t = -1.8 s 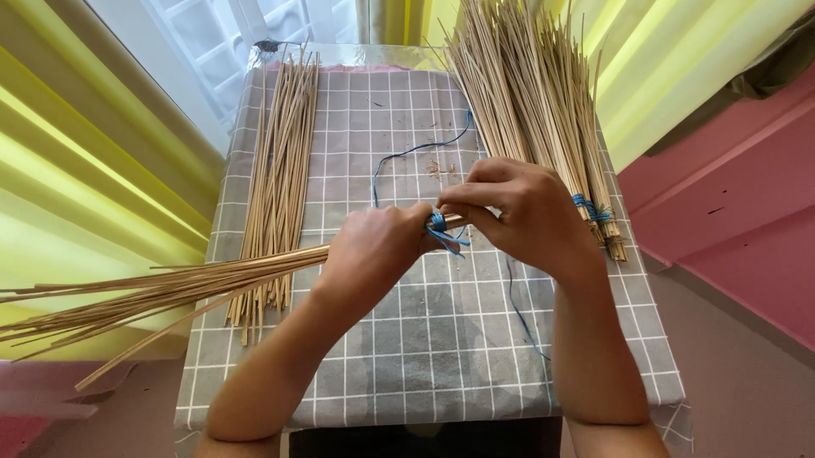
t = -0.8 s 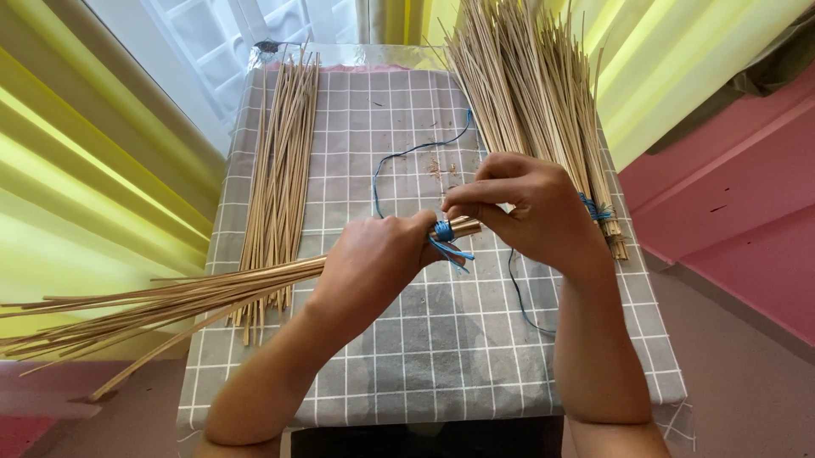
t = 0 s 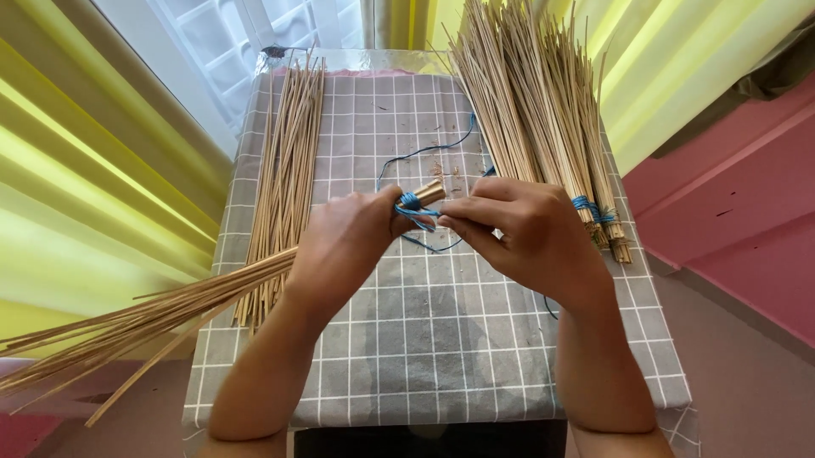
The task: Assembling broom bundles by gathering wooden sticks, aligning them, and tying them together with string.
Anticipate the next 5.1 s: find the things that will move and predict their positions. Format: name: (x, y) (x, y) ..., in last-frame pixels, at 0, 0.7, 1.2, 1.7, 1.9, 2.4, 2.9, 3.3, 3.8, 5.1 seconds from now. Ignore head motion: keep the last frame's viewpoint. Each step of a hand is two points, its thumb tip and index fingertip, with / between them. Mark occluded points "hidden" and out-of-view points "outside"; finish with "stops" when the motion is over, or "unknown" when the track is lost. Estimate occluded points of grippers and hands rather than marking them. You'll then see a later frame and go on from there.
bundle of thin wooden sticks: (252, 276) (249, 270) (267, 284) (245, 274) (252, 281) (258, 278) (256, 283) (258, 275) (257, 284) (259, 291)
blue string: (411, 207) (395, 188) (445, 249) (394, 192) (422, 225) (426, 224) (434, 233) (401, 194) (437, 237) (429, 216)
left hand: (423, 222)/(392, 222) (404, 200)/(376, 195) (454, 266)/(425, 258) (405, 204)/(378, 207) (439, 242)/(404, 243) (437, 241)/(410, 234) (448, 251)/(415, 249) (416, 210)/(389, 201) (446, 255)/(415, 253) (431, 232)/(414, 230)
right hand: (448, 215)/(442, 219) (427, 220)/(419, 216) (443, 214)/(445, 210) (430, 217)/(422, 215) (452, 207)/(445, 214) (441, 213)/(434, 205) (450, 202)/(444, 205) (434, 212)/(431, 206) (456, 194)/(449, 198) (483, 226)/(444, 223)

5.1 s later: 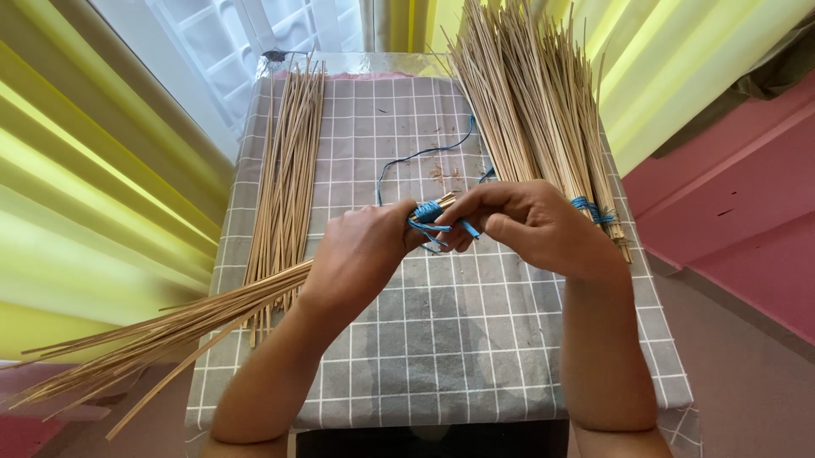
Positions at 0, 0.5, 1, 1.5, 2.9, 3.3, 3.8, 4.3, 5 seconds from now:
bundle of thin wooden sticks: (261, 291) (266, 295) (276, 290) (277, 300) (326, 335) (328, 341) (324, 328) (294, 321) (311, 402)
blue string: (429, 216) (444, 249) (442, 239) (450, 260) (414, 190) (393, 215) (395, 207) (389, 210) (438, 294)
left hand: (432, 232)/(414, 230) (461, 265)/(434, 254) (450, 257)/(426, 244) (461, 284)/(434, 270) (397, 165)/(397, 234) (380, 188)/(390, 242) (383, 187)/(395, 228) (378, 198)/(376, 210) (435, 286)/(432, 285)
right hand: (483, 225)/(444, 223) (447, 235)/(442, 237) (435, 198)/(427, 200) (447, 198)/(437, 210) (420, 190)/(418, 192) (398, 211)/(390, 207) (402, 202)/(396, 195) (392, 199)/(387, 186) (434, 276)/(435, 272)

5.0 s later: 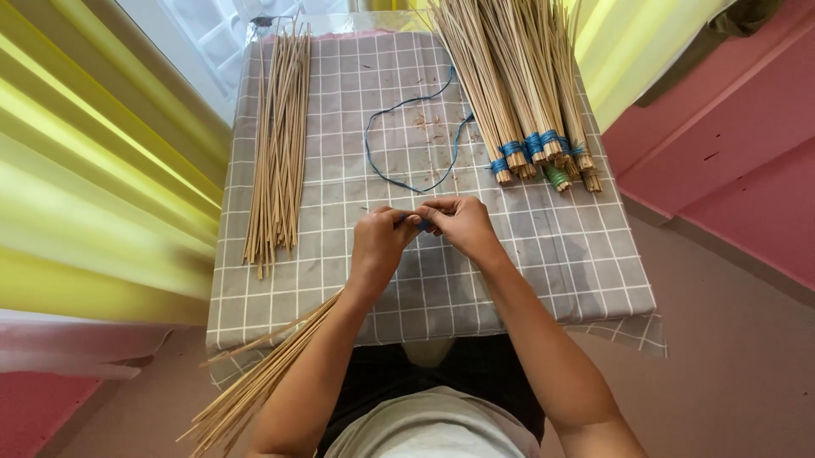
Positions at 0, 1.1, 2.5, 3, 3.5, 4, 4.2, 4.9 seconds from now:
bundle of thin wooden sticks: (316, 321) (315, 347) (320, 333) (318, 336) (319, 333) (328, 329) stops
blue string: (423, 225) (424, 228) (429, 235) (431, 235) (431, 228) (429, 235) (432, 236) (443, 238)
left hand: (419, 216)/(417, 217) (419, 219)/(416, 222) (427, 221)/(427, 218) (430, 219)/(428, 216) (428, 229)/(431, 218) (426, 232)/(425, 231) (427, 232)/(428, 230) (434, 234)/(435, 231)
right hand: (418, 209)/(420, 207) (426, 224)/(427, 222) (433, 234)/(426, 232) (429, 236)/(428, 231) (430, 236)/(432, 229) (430, 235)/(431, 228) (430, 232)/(431, 227) (443, 222)/(443, 221)

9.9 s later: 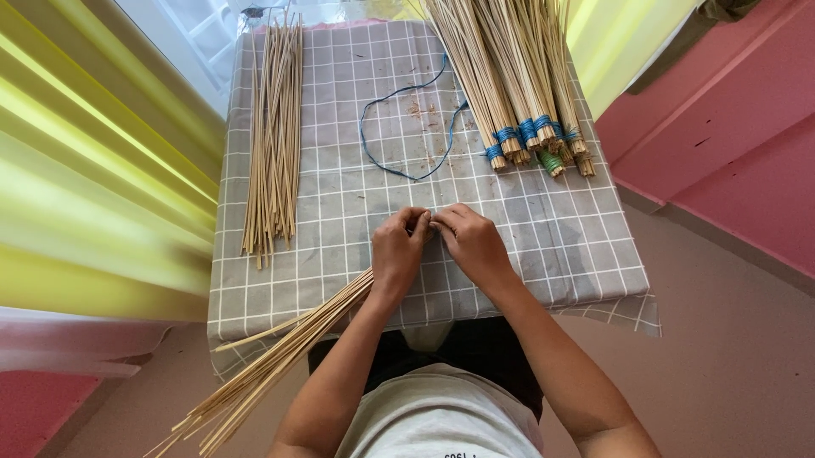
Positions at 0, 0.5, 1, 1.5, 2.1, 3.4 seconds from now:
bundle of thin wooden sticks: (323, 317) (323, 315) (320, 316) (342, 303) (318, 318) (317, 322)
left hand: (425, 214)/(427, 215) (424, 212)/(426, 214) (413, 212)/(429, 194) (414, 216)/(421, 216) (430, 212)/(424, 218) (429, 219)/(428, 220)

